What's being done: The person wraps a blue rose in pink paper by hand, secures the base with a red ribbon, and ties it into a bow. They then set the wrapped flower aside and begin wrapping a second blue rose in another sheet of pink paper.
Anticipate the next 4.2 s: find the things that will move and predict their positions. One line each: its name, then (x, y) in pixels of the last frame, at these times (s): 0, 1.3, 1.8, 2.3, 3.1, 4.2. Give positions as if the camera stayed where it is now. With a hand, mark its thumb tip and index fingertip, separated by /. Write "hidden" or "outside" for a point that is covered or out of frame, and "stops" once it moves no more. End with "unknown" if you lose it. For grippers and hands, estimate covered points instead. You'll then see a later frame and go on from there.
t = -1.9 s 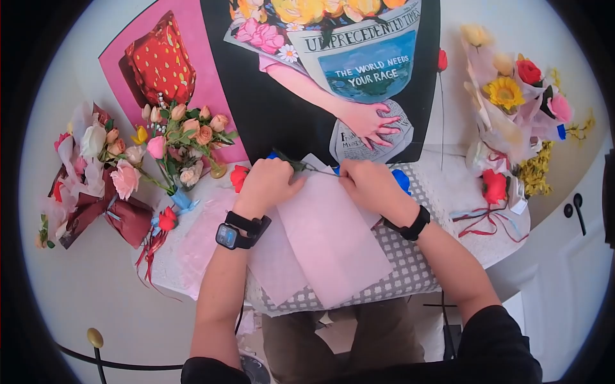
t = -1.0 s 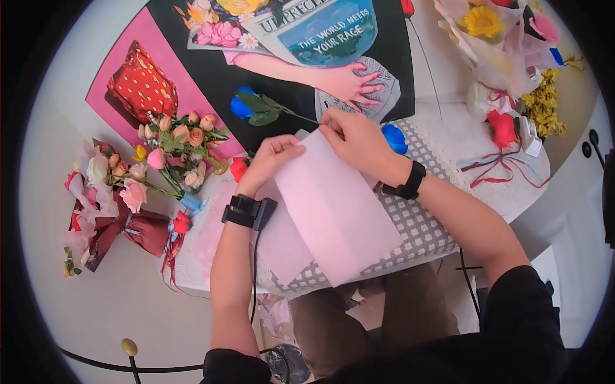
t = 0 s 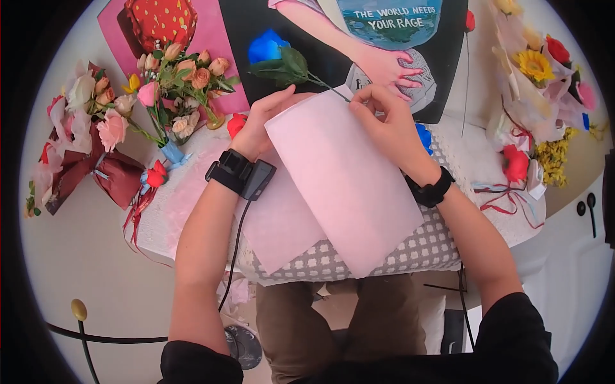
blue rose with leafy stem: (300, 71) (323, 49) (346, 86) (317, 61) (328, 65) (314, 75)
folded pink wrapping paper: (344, 180) (336, 166) (337, 183) (330, 168) (349, 170) (336, 164)
left hand: (292, 85)/(321, 95) (279, 77)/(320, 93) (313, 106)/(331, 104) (311, 104)/(330, 104) (311, 106)/(320, 107) (309, 104)/(321, 105)
right hand: (355, 108)/(357, 105) (364, 97)/(359, 83) (361, 102)/(354, 89) (357, 102)/(356, 90) (361, 105)/(355, 97) (359, 106)/(357, 105)

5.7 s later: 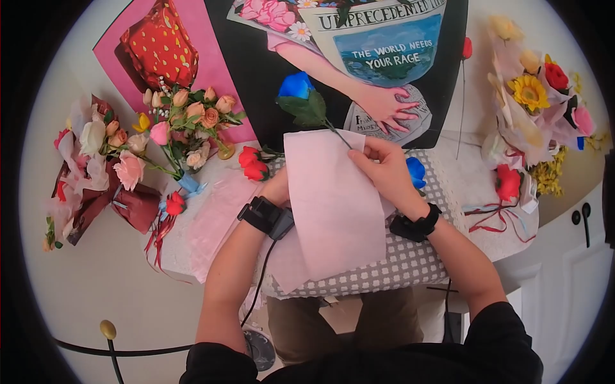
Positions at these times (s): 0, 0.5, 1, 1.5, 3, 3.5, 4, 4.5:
blue rose with leafy stem: (318, 114) (308, 124) (329, 102) (324, 110) (331, 121) (329, 119) (349, 97) (353, 91)
folded pink wrapping paper: (333, 204) (330, 205) (336, 191) (330, 189) (335, 201) (331, 194) (330, 179) (330, 173)
left hand: (318, 154)/(332, 154) (311, 156)/(327, 153) (296, 125)/(333, 132) (316, 147)/(326, 139) (309, 141)/(325, 141) (290, 123)/(319, 128) (302, 138)/(320, 132) (306, 140)/(319, 136)
right hand: (352, 154)/(356, 155) (351, 153)/(347, 148) (366, 140)/(361, 137) (370, 138)/(367, 130) (370, 147)/(373, 139) (367, 146)/(370, 141) (378, 133)/(380, 122) (374, 134)/(379, 122)

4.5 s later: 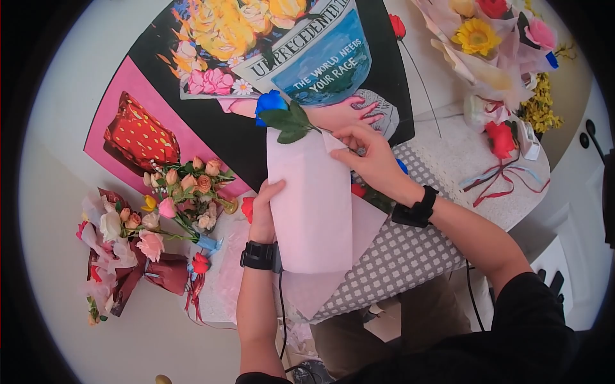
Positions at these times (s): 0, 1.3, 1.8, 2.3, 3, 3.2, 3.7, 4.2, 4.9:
blue rose with leafy stem: (303, 123) (313, 93) (317, 92) (286, 135) (269, 194) (267, 210) (268, 191) (276, 157) (292, 134)
folded pink wrapping paper: (310, 202) (277, 120) (282, 128) (290, 154) (293, 157) (268, 133) (314, 139) (313, 126) (297, 170)
left hand: (281, 180)/(294, 172) (274, 172)/(268, 145) (282, 173)/(276, 150) (294, 165)/(296, 148) (315, 196)/(314, 179) (308, 193)/(312, 184) (306, 184)/(322, 181) (277, 169)/(309, 163) (285, 174)/(284, 151)
right hand: (336, 154)/(337, 140) (356, 129)/(339, 139) (353, 129)/(342, 133) (332, 154)/(322, 157) (318, 191)/(313, 193) (314, 198)/(305, 199) (314, 196)/(308, 198) (322, 175)/(310, 175) (332, 157)/(317, 160)

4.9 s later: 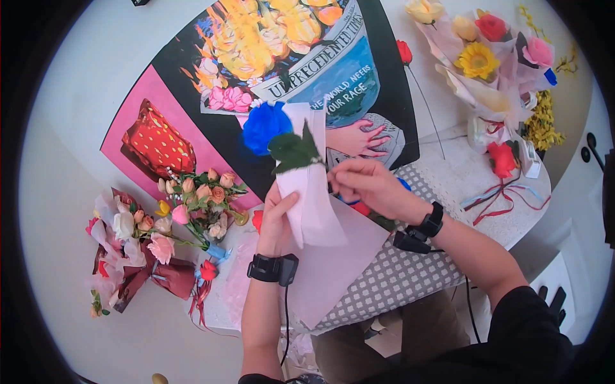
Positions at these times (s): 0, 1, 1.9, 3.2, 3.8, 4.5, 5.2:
blue rose with leafy stem: (305, 154) (315, 178) (317, 155) (299, 188) (302, 195) (318, 154) (338, 130)
folded pink wrapping paper: (307, 187) (326, 225) (328, 221) (307, 247) (297, 248) (289, 198) (274, 183)
left hand: (297, 190)/(297, 169) (296, 217)/(305, 202) (290, 213)/(302, 201) (305, 209)/(309, 192) (289, 200)/(310, 191) (271, 216)/(302, 182) (243, 193)/(255, 174)
right hand: (340, 176)/(327, 178) (356, 170)/(352, 170) (355, 162)/(347, 157) (335, 194)/(332, 185) (336, 204)/(328, 200) (343, 179)/(338, 173) (354, 162)/(349, 163)

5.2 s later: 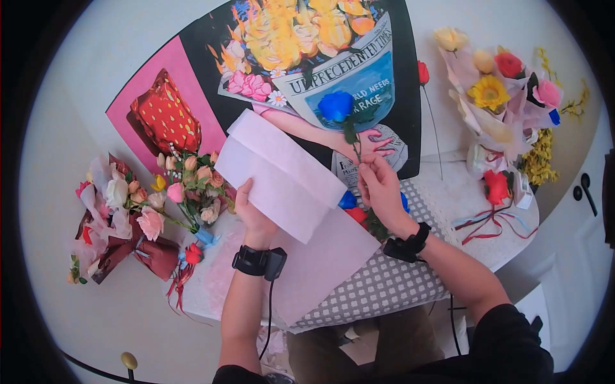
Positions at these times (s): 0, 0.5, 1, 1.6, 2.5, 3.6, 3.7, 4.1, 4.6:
blue rose with leafy stem: (352, 134) (334, 151) (333, 149) (340, 150) (352, 145) (329, 152) (330, 153) (338, 158) (348, 141)
folded pink wrapping paper: (279, 176) (291, 180) (289, 181) (293, 175) (306, 172) (293, 194) (294, 194) (286, 179) (292, 167)
left hand: (247, 180)/(261, 164) (260, 181)/(275, 166) (252, 179)/(270, 164) (268, 180)/(292, 173) (308, 193)/(323, 189) (324, 194)/(326, 207) (324, 193)/(326, 206) (323, 198)/(337, 208) (264, 173)/(277, 158)
right hand: (362, 167)/(356, 167) (344, 179)/(337, 178) (341, 185)/(337, 183) (346, 183)/(342, 179) (349, 178)/(348, 176) (333, 195)/(329, 196) (332, 200)/(328, 201) (334, 200)/(333, 208) (344, 184)/(342, 190)

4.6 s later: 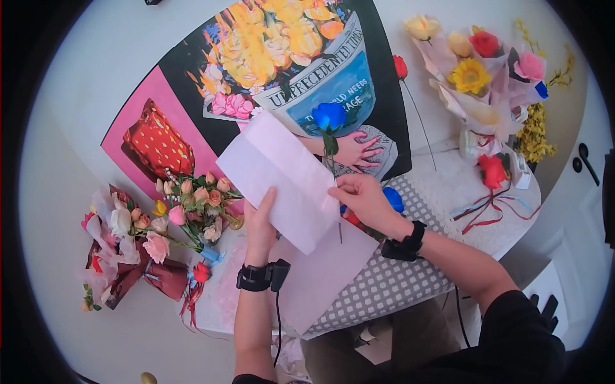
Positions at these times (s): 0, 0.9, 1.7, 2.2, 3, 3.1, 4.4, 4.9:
blue rose with leafy stem: (332, 147) (314, 156) (317, 150) (328, 148) (324, 144) (323, 145) (330, 136) (315, 143)
folded pink wrapping paper: (281, 180) (289, 176) (300, 200) (300, 203) (304, 201) (296, 201) (284, 161) (294, 180)
left hand: (254, 189)/(266, 172) (302, 194)/(306, 181) (321, 213)/(318, 200) (322, 216)/(320, 202) (278, 201)/(295, 189) (263, 200)/(285, 185) (321, 212)/(311, 199) (297, 196)/(312, 192)
right hand: (333, 190)/(332, 196) (333, 196)/(327, 188) (340, 187)/(335, 175) (335, 192)/(337, 172) (330, 187)/(329, 191) (330, 189)/(329, 192) (343, 184)/(347, 180) (338, 190)/(343, 182)

